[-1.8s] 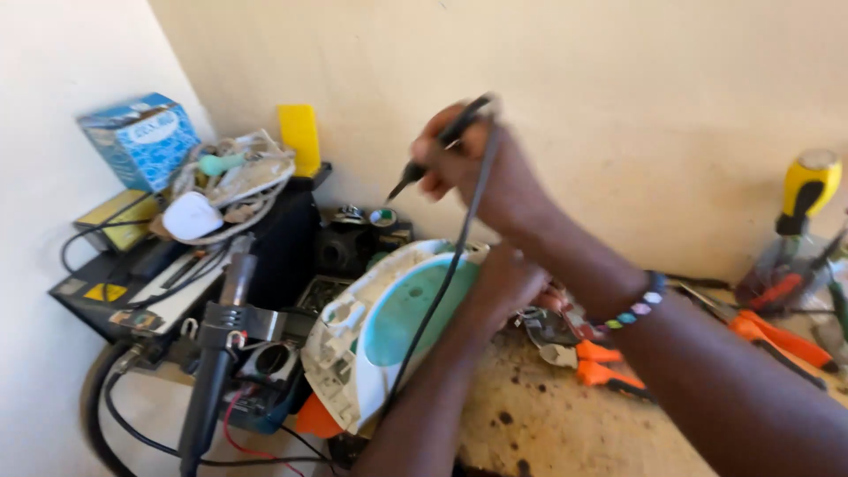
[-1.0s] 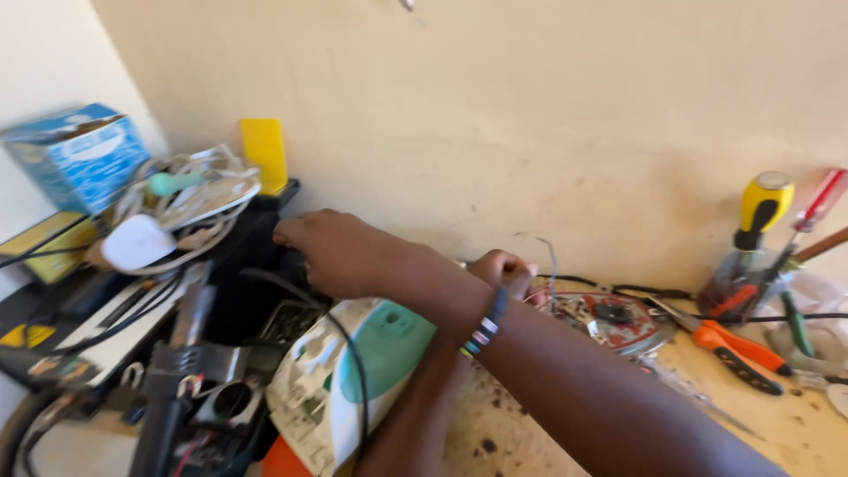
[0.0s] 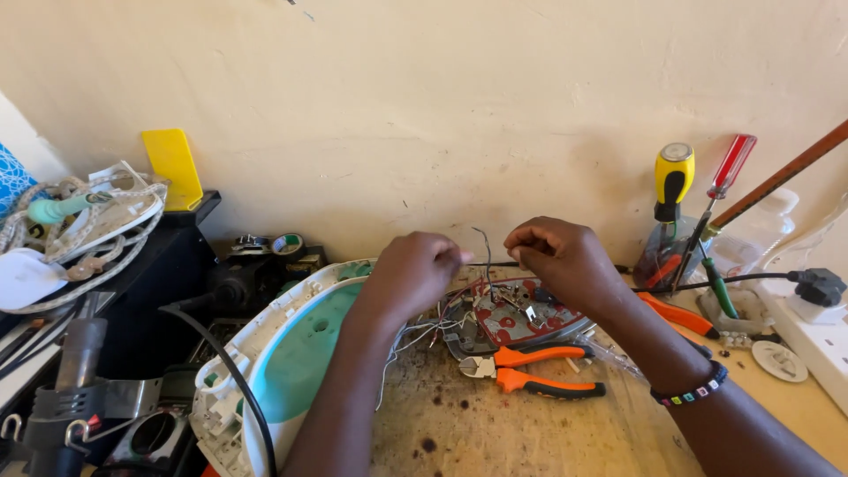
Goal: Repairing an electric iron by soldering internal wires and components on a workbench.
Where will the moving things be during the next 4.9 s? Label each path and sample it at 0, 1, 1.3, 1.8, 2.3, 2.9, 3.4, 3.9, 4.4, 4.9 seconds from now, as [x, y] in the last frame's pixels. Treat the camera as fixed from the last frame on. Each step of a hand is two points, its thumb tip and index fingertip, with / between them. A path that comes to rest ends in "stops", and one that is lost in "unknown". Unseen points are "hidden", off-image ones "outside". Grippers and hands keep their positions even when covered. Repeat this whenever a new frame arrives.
orange-handled diagonal cutters: [510, 370] [510, 370] [510, 370] [510, 370] [510, 370] [510, 370] [510, 370] [510, 370] [510, 370] [509, 352]
short red wire: [466, 257] [470, 268] [471, 266] [470, 257] [464, 247] [462, 245] [464, 250] [466, 239] [450, 243] [446, 250]
left hand: [463, 261]/[467, 270] [461, 258]/[470, 260] [462, 255]/[470, 255] [473, 252]/[474, 250] [476, 249]/[476, 248] [476, 249]/[478, 248] [482, 254]/[485, 251] [467, 237]/[451, 217] [469, 253]/[477, 266] [463, 255]/[467, 266]
right hand: [519, 253]/[507, 247] [485, 272]/[473, 268] [486, 280]/[479, 276] [494, 271]/[484, 260] [494, 272]/[482, 252] [492, 275]/[482, 252] [480, 287]/[482, 252] [487, 282]/[488, 248] [511, 281]/[505, 270] [521, 376]/[526, 336]

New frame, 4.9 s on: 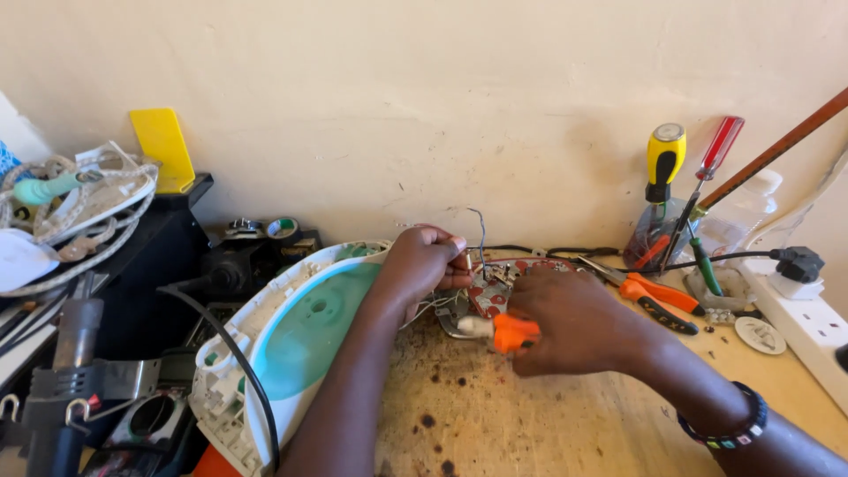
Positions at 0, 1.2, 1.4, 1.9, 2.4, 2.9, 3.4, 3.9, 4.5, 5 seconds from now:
orange-handled diagonal cutters: [510, 331] [500, 265] stops
right hand: [519, 357]/[523, 318] [524, 278]/[518, 262] stops

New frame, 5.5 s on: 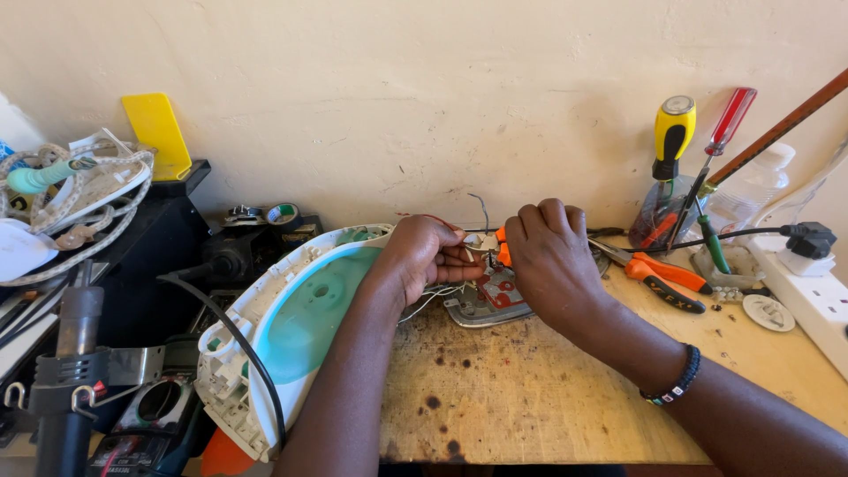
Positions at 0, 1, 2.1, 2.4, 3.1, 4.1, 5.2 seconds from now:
orange-handled diagonal cutters: [504, 245] [512, 248] [540, 345] stops
short red wire: [439, 219] [444, 216] [448, 208] [466, 198] [489, 192] [483, 189] [448, 199]
left hand: [463, 230]/[470, 239] [469, 232]/[474, 239] [478, 229]/[483, 233] [478, 229]/[480, 225] [483, 255]/[493, 226] [481, 244]/[488, 216] [481, 225]/[480, 220]
right hand: [526, 246]/[522, 244] [531, 251]/[523, 246] [495, 249]/[494, 242] [480, 249]/[480, 241] [492, 238]/[489, 234] [477, 223]/[477, 222] [475, 254]/[475, 258]

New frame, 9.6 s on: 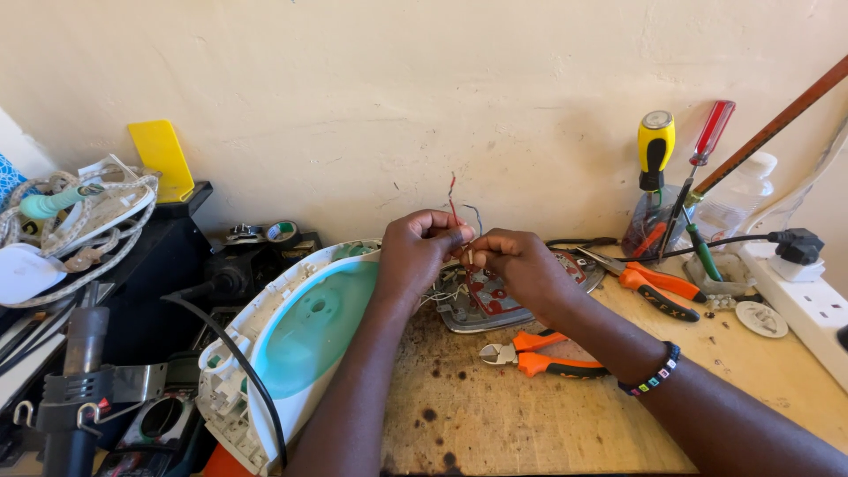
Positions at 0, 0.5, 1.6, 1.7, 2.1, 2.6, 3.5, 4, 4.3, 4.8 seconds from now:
short red wire: [453, 208] [449, 204] [454, 208] [454, 210] [446, 210] [463, 205] [468, 203] [465, 202] [476, 205] [486, 205]
left hand: [470, 233]/[467, 224] [468, 230]/[467, 229] [475, 233]/[472, 231] [475, 233]/[471, 232] [464, 228]/[465, 228] [472, 230]/[470, 241] [473, 245]/[477, 247] [463, 237]/[471, 235] [464, 258]/[476, 226] [473, 271]/[482, 222]
right hand: [471, 260]/[462, 266] [462, 267]/[463, 263] [473, 257]/[467, 262] [473, 255]/[467, 263] [472, 272]/[469, 269] [467, 269]/[470, 267] [465, 273]/[480, 277] [466, 277]/[471, 273] [474, 265]/[475, 261] [476, 256]/[473, 254]

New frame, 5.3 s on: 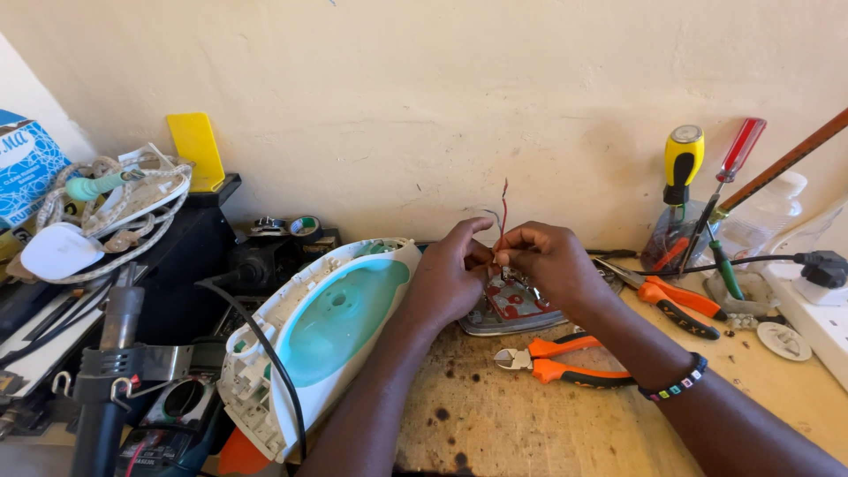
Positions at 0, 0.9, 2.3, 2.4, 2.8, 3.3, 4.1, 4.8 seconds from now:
short red wire: [505, 212] [526, 209] [534, 225] [529, 224] [522, 215] [528, 219] [527, 217] [516, 225]
left hand: [490, 273]/[492, 218] [493, 277]/[500, 233] [496, 263]/[499, 252] [499, 262]/[501, 251] [494, 260]/[500, 246] [497, 267]/[501, 248] [501, 265]/[500, 256] [498, 261]/[495, 255]
right hand: [496, 264]/[494, 258] [492, 267]/[491, 256] [499, 255]/[497, 249] [495, 251]/[494, 244] [502, 240]/[498, 240] [504, 250]/[496, 245] stops

